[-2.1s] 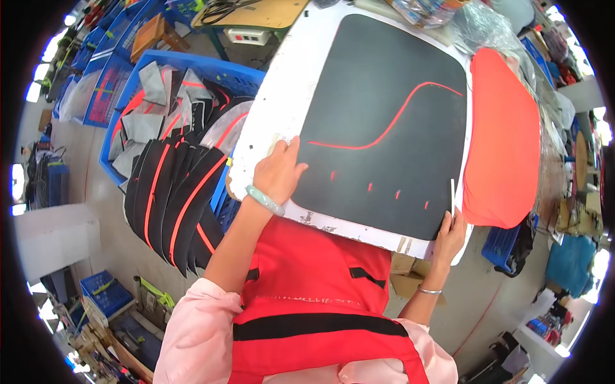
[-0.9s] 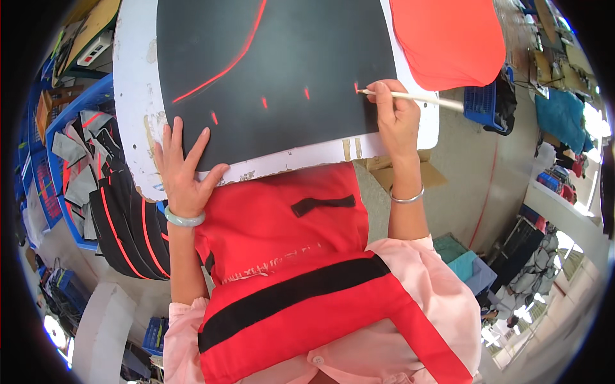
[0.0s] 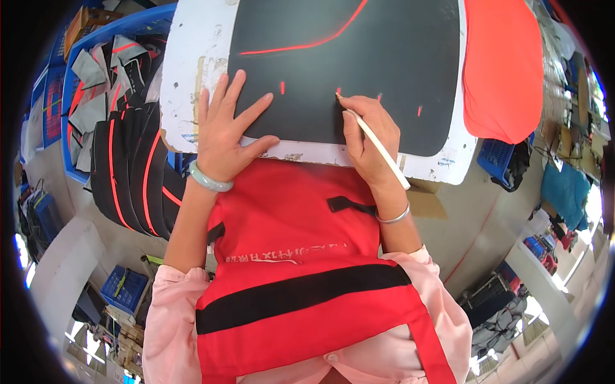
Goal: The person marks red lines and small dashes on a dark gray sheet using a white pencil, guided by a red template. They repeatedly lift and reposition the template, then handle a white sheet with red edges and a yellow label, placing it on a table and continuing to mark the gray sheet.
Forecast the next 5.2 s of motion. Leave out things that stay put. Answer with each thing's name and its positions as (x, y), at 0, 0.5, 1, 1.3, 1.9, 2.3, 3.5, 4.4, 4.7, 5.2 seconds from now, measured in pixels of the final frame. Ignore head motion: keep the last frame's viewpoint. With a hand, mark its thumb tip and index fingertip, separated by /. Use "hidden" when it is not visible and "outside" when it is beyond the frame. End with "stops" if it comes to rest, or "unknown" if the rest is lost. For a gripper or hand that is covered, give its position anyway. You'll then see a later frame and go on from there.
white pencil: (375, 141) (387, 132) (323, 137) (458, 99) (462, 73) (444, 48) (460, 6) (548, 69) (455, 89) (469, 84)
dark gray slotted template sheet: (348, 43) (348, 43) (348, 43) (348, 43) (368, 24) (306, 21) (310, 22) (334, 40) (358, 46) (350, 60)
red fabric panel: hidden hidden hidden hidden hidden (441, 48) (447, 36) (490, 75) (505, 96) (505, 96)
left hand: (271, 139)/(269, 97) (273, 139)/(272, 98) (276, 140)/(272, 99) (253, 111)/(237, 72) (207, 65)/(213, 44) (188, 55)/(198, 49) (192, 63)/(197, 43) (230, 61)/(211, 35) (239, 51)/(226, 22) (252, 45)/(238, 13)
right hand: (348, 113)/(349, 107) (350, 108)/(350, 99) (295, 110)/(292, 99) (434, 79)/(424, 68) (460, 94)/(460, 84) (443, 66)/(454, 65) (465, 23)/(465, 29) (543, 77)/(539, 74) (456, 109)/(457, 110) (456, 92)/(461, 89)

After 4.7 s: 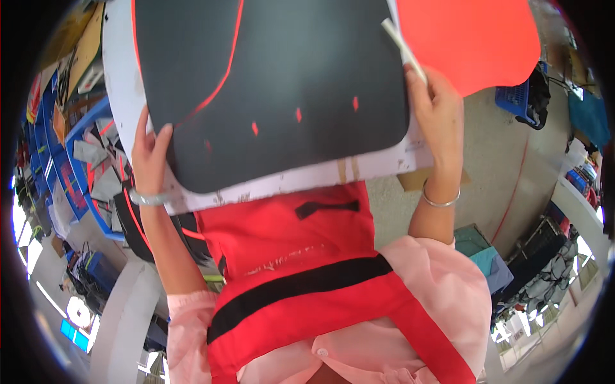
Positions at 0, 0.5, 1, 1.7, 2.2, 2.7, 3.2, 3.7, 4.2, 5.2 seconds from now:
white pencil: (405, 51) (424, 37) (416, 37) (419, 36) (415, 41) (408, 43) (386, 37) (386, 37) (422, 60) (372, 121)
dark gray slotted template sheet: (269, 58) (272, 76) (272, 76) (268, 55) (259, 32) (258, 33) (267, 51) (261, 47) (264, 52) (264, 57)
left hand: (169, 124)/(151, 102) (176, 113)/(155, 89) (177, 111)/(157, 88) (182, 113)/(157, 96) (188, 119)/(163, 101) (186, 120)/(161, 104) (175, 118)/(157, 101) (174, 118)/(156, 101) (174, 119)/(153, 102) (208, 156)/(188, 123)
right hand: (412, 78)/(418, 75) (409, 53)/(418, 45) (406, 55)/(417, 46) (414, 55)/(422, 49) (413, 62)/(422, 53) (409, 62)/(417, 50) (398, 61)/(404, 45) (395, 60)/(401, 44) (411, 61)/(406, 53) (333, 110)/(328, 107)

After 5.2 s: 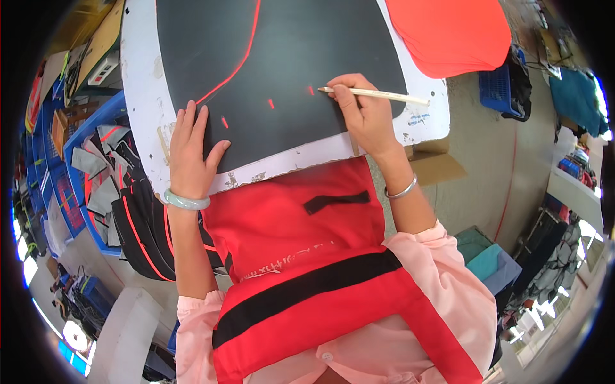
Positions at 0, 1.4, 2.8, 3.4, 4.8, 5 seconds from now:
white pencil: (375, 94) (301, 131) (403, 24) (365, 14) outside outside
dark gray slotted template sheet: (274, 48) (274, 48) (267, 34) (233, 61) (244, 46) (261, 40)
red fabric panel: hidden hidden hidden (341, 11) outside outside
left hand: (220, 143)/(204, 108) (245, 165)/(214, 114) (162, 137)/(166, 119) (144, 142)/(149, 128) (159, 142)/(157, 123) (175, 129)/(174, 113)
right hand: (341, 86)/(335, 87) (266, 123)/(258, 114) (403, 43)/(399, 38) (371, 35)/(386, 28) outside outside

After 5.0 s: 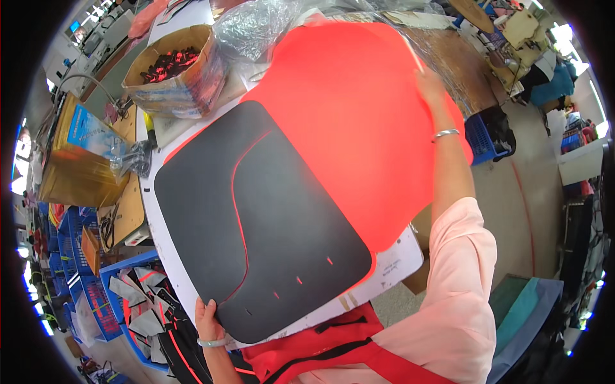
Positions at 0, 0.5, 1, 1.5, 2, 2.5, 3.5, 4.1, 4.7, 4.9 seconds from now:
white pencil: (414, 55) (426, 58) (352, 208) (359, 192) (365, 205) (364, 210) (367, 199) (361, 209) (357, 211) (352, 215)
dark gray slotted template sheet: (259, 219) (262, 216) (267, 220) (274, 244) (279, 250) (280, 252) (272, 237) (266, 233) (270, 235) (274, 240)
red fabric panel: (351, 130) (362, 119) (401, 188) stops
left hand: (213, 301)/(209, 288) (218, 301)/(202, 282) (223, 303)/(206, 285) (220, 287)/(198, 270) (230, 295)/(205, 283) (230, 295)/(205, 282) (236, 293)/(212, 283) (235, 298)/(210, 287) (231, 297)/(209, 286) (228, 296)/(207, 284)
right hand: (415, 71)/(419, 76) (439, 74)/(440, 74) (369, 228)/(370, 223) (363, 211)/(366, 203) (365, 221)/(370, 210) (365, 225)/(371, 215) (371, 216)/(377, 207) (369, 224)/(373, 216) (365, 226)/(369, 215) (363, 226)/(366, 215)

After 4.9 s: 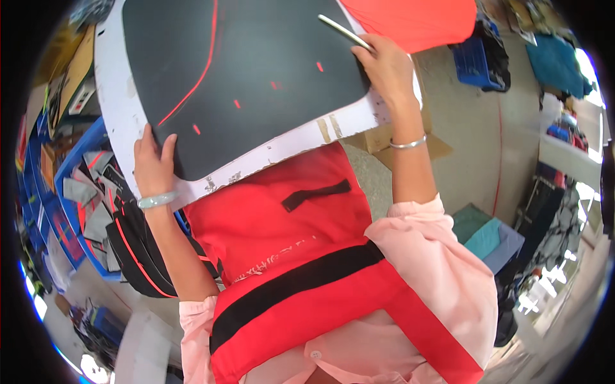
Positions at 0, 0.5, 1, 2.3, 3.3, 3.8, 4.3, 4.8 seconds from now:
white pencil: (346, 34) (344, 32) (380, 52) (326, 85) (293, 99) (252, 123) (244, 139) (256, 89)
left hand: (172, 137)/(149, 125) (170, 138)/(147, 124) outside (273, 365)/(289, 351) outside unknown
right hand: (358, 47)/(362, 39) (355, 50)/(359, 41) (351, 46)/(340, 55) (287, 82)/(289, 83) (255, 100)/(255, 99) (220, 128)/(218, 124) (216, 133)/(209, 131) (226, 104)/(221, 107)

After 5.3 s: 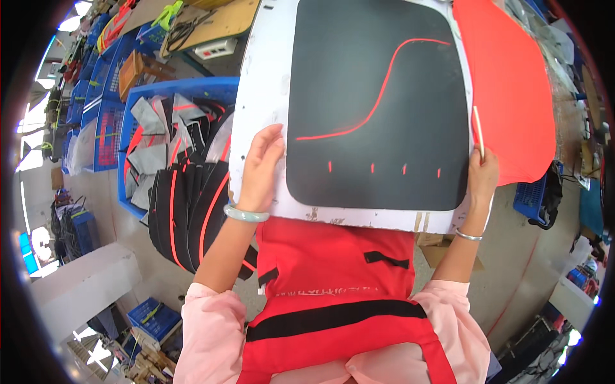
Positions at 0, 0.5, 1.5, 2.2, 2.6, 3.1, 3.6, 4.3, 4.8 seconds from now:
white pencil: (479, 132) (469, 128) (460, 104) (453, 78) (552, 82) (547, 93) (458, 139) (477, 138) (477, 142)
dark gray slotted template sheet: (378, 104) (375, 103) (332, 107) (330, 106) (349, 104) (350, 102) (355, 94) (382, 108) (383, 117)
red fabric panel: hidden hidden (436, 111) (439, 96) (469, 91) (484, 87) (516, 150) stops
left hand: (281, 141)/(284, 129) (272, 128)/(276, 113) (246, 125)/(251, 118) (248, 129)/(250, 111) (274, 132)/(270, 111) (283, 126)/(271, 101) (290, 163)/(282, 131) (289, 146)/(288, 122) (301, 158)/(293, 126)
right hand: (478, 151)/(478, 149) (467, 142)/(470, 145) (455, 123)/(469, 121) (465, 99)/(467, 101) (548, 93)/(547, 99) (553, 116)/(552, 117) (463, 163)/(464, 159) (476, 156)/(473, 160) (473, 158)/(476, 153)

